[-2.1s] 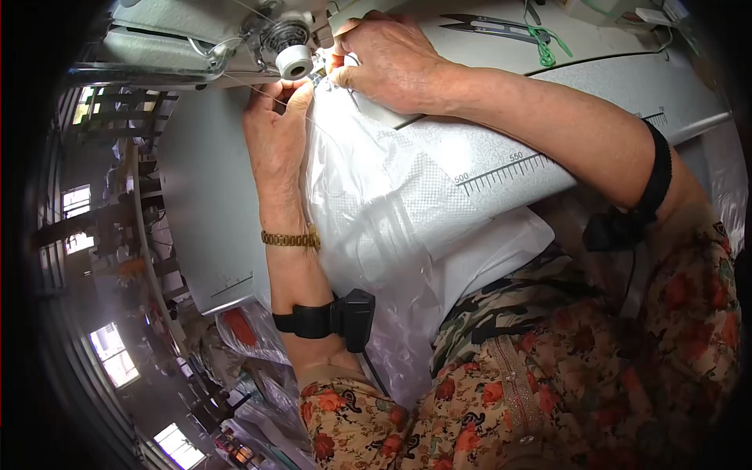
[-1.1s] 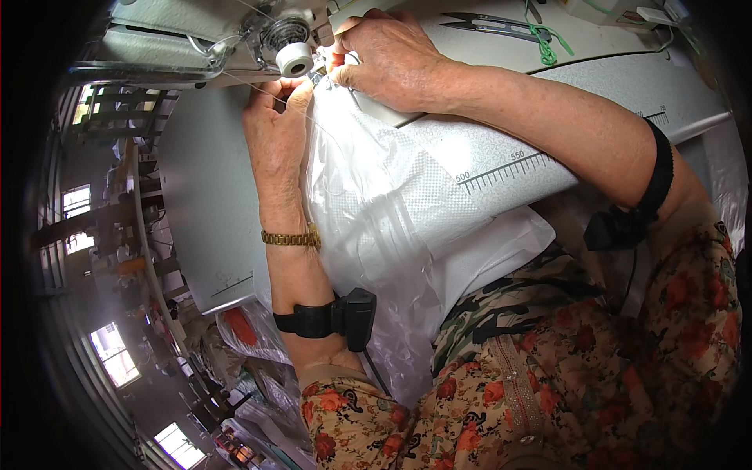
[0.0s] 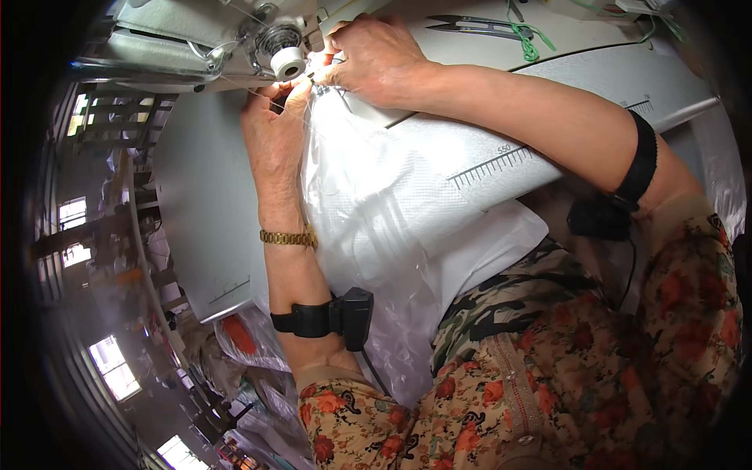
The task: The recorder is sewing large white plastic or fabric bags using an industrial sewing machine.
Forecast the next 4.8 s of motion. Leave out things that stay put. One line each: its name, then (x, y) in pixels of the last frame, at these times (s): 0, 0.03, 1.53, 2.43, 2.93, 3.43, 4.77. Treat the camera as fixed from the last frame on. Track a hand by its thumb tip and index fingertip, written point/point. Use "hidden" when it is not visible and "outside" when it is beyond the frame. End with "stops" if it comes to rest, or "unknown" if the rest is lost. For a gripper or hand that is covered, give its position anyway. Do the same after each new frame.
translucent plastic liner bag: (367, 235) (367, 235) (367, 235) (367, 235) (367, 235) (367, 235) (302, 247)
left hand: (305, 83)/(301, 83) (306, 83)/(301, 83) (268, 114)/(278, 113) (257, 101)/(270, 92) (242, 107)/(254, 95) (270, 99)/(282, 90) (358, 113)/(344, 109)
right hand: (328, 77)/(333, 69) (324, 79)/(334, 64) (357, 149)/(358, 144) (316, 77)/(327, 87) (303, 82)/(312, 86) (329, 73)/(331, 84) (392, 100)/(385, 104)

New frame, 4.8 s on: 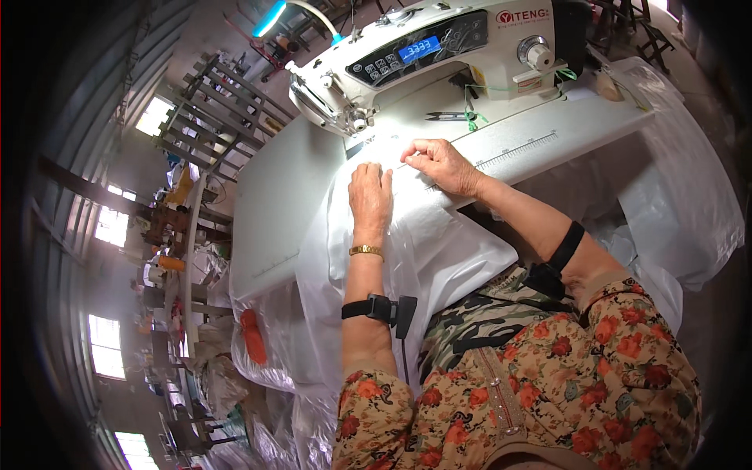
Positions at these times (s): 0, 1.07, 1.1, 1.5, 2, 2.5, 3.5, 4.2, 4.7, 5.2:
translucent plastic liner bag: (335, 258) (332, 251) (326, 258) (347, 277) (360, 299) (361, 305) (359, 308) (343, 298) (360, 317) (342, 305)
white woven fabric bag: (435, 241) (434, 232) (430, 237) (424, 261) (424, 261) (424, 261) (436, 253) (410, 317) (402, 320) (392, 323)
left hand: (391, 173)/(382, 170) (378, 165)/(370, 159) (373, 164)/(366, 157) (392, 295)/(371, 282) (314, 367)/(318, 369) (306, 326)/(301, 318) (397, 318)/(400, 317) (382, 313)/(386, 314) (433, 315)/(433, 314) (377, 326)/(382, 325)
right hand: (409, 162)/(406, 166) (403, 152)/(403, 157) (401, 152)/(402, 157) (435, 242)/(437, 244) (407, 319)/(405, 322) (417, 300)/(417, 301) (472, 214)/(476, 203) (469, 327)/(472, 333) (447, 361)/(456, 354) (421, 257)/(422, 242)

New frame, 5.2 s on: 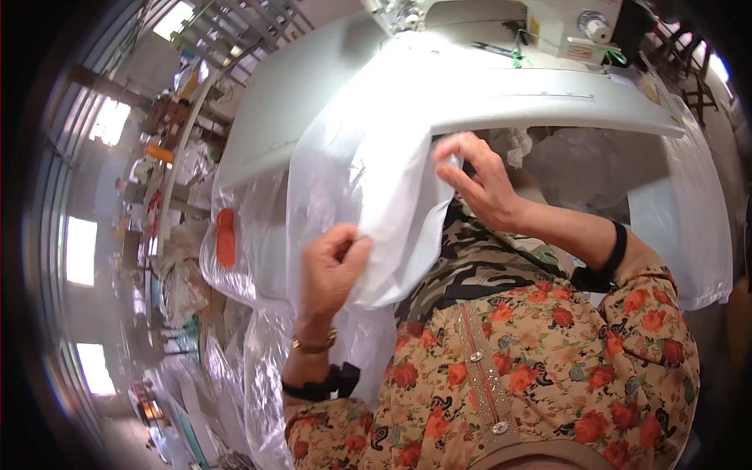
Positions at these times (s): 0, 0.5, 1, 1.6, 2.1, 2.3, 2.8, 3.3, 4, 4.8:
translucent plastic liner bag: (329, 206) (290, 172) (322, 212) (329, 234) (324, 228) (343, 194) (333, 157) (315, 136) (326, 188) (278, 175)
white woven fabric bag: (397, 217) (331, 166) (348, 199) (358, 213) (355, 205) (377, 185) (369, 144) (353, 109) (360, 133) (340, 178)
left hand: (364, 240)/(369, 241) (339, 234)/(334, 240) (403, 273)/(401, 274) (418, 271)/(415, 266) (409, 277)/(409, 248) (436, 262)/(443, 248) (412, 201)/(416, 199) (406, 104)/(404, 115) (390, 308)/(327, 292) (157, 272)/(138, 270)
right hand: (438, 172)/(441, 158) (303, 236)/(294, 219) (416, 149)/(420, 137) (430, 83)/(419, 84) (416, 85)/(409, 77) (421, 86)/(418, 75) (412, 89)/(415, 75) (414, 85)/(412, 70) (469, 172)/(455, 157) (416, 268)/(414, 284)

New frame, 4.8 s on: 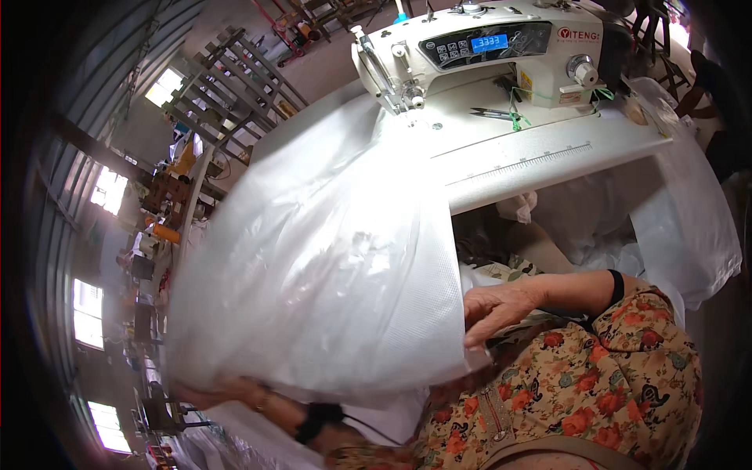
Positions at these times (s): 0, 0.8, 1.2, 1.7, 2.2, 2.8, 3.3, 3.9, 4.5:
translucent plastic liner bag: (305, 264) (292, 277) (287, 302) (308, 319) (340, 347) (352, 370) (329, 322) (313, 310) (332, 321)
white woven fabric bag: (376, 270) (378, 257) (393, 259) (410, 289) (407, 311) (402, 333) (406, 297) (373, 280) (393, 290)
left hand: (196, 368)/(169, 361) (273, 323)/(274, 317) (371, 289)/(350, 271) (400, 317)/(400, 320) (460, 333)/(464, 327) (461, 353)/(459, 351) (398, 361)/(395, 359) (454, 367)/(452, 372) (453, 367)/(447, 349)
right hand: (461, 344)/(456, 354) (442, 217)/(407, 229) (457, 279)/(439, 269) (486, 344)/(479, 343) (492, 359)/(483, 351) (484, 398)/(482, 390) (449, 241)/(442, 233) (445, 314)/(433, 306) (434, 177)/(431, 156)

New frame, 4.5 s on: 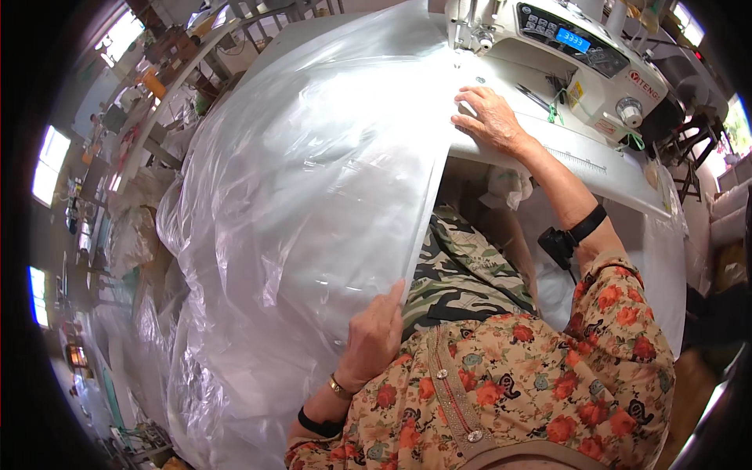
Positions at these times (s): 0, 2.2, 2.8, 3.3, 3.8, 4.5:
translucent plastic liner bag: (294, 206) (315, 130) (330, 153) (325, 161) (323, 155) (326, 139)
white woven fabric bag: (364, 206) (423, 177) (419, 185) (391, 182) (385, 175) (363, 168)
left hand: (399, 310)/(401, 287) (414, 253)/(395, 209) (413, 267)/(413, 258) (412, 266)/(422, 254) (412, 250)/(396, 259) (409, 265)/(408, 270)
right hand: (454, 119)/(460, 102) (479, 150)/(476, 129) (464, 239)/(454, 245) (422, 282)/(433, 287) (412, 288)/(415, 280) (364, 259)/(350, 249)

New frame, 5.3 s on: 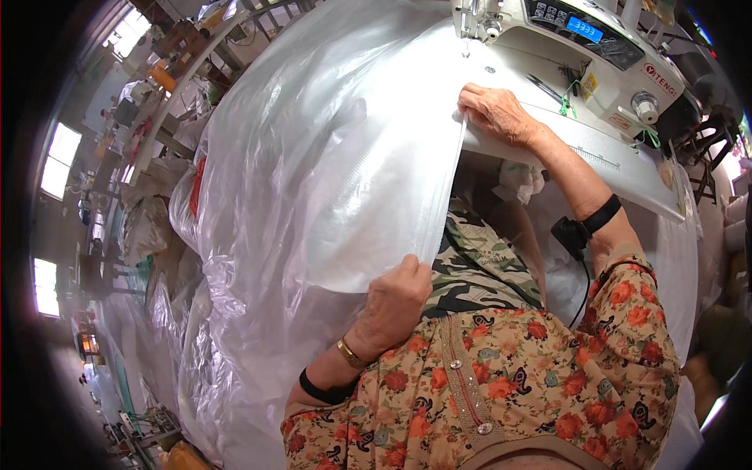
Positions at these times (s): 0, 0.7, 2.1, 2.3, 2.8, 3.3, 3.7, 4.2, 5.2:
translucent plastic liner bag: (305, 188) (312, 161) (324, 107) (325, 102) (329, 135) (335, 96) (326, 95) (328, 93) (328, 79)
white woven fabric bag: (382, 194) (381, 179) (408, 96) (399, 81) (397, 88) (397, 94) (388, 92) (387, 98) (382, 86)
left hand: (427, 279)/(420, 281) (401, 285)/(403, 239) (450, 162)/(449, 162) (464, 132)/(464, 133) (419, 238)/(424, 226) (329, 184)/(333, 175) (476, 110)/(473, 105) (456, 129)/(450, 121) (457, 91)/(455, 91)
right hand: (473, 112)/(468, 107) (457, 113)/(457, 104) (456, 100)/(463, 87) (459, 98)/(464, 86) (464, 113)/(463, 111) (479, 135)/(483, 122) (472, 132)/(475, 116) (487, 130)/(485, 116) (431, 153)/(441, 117)

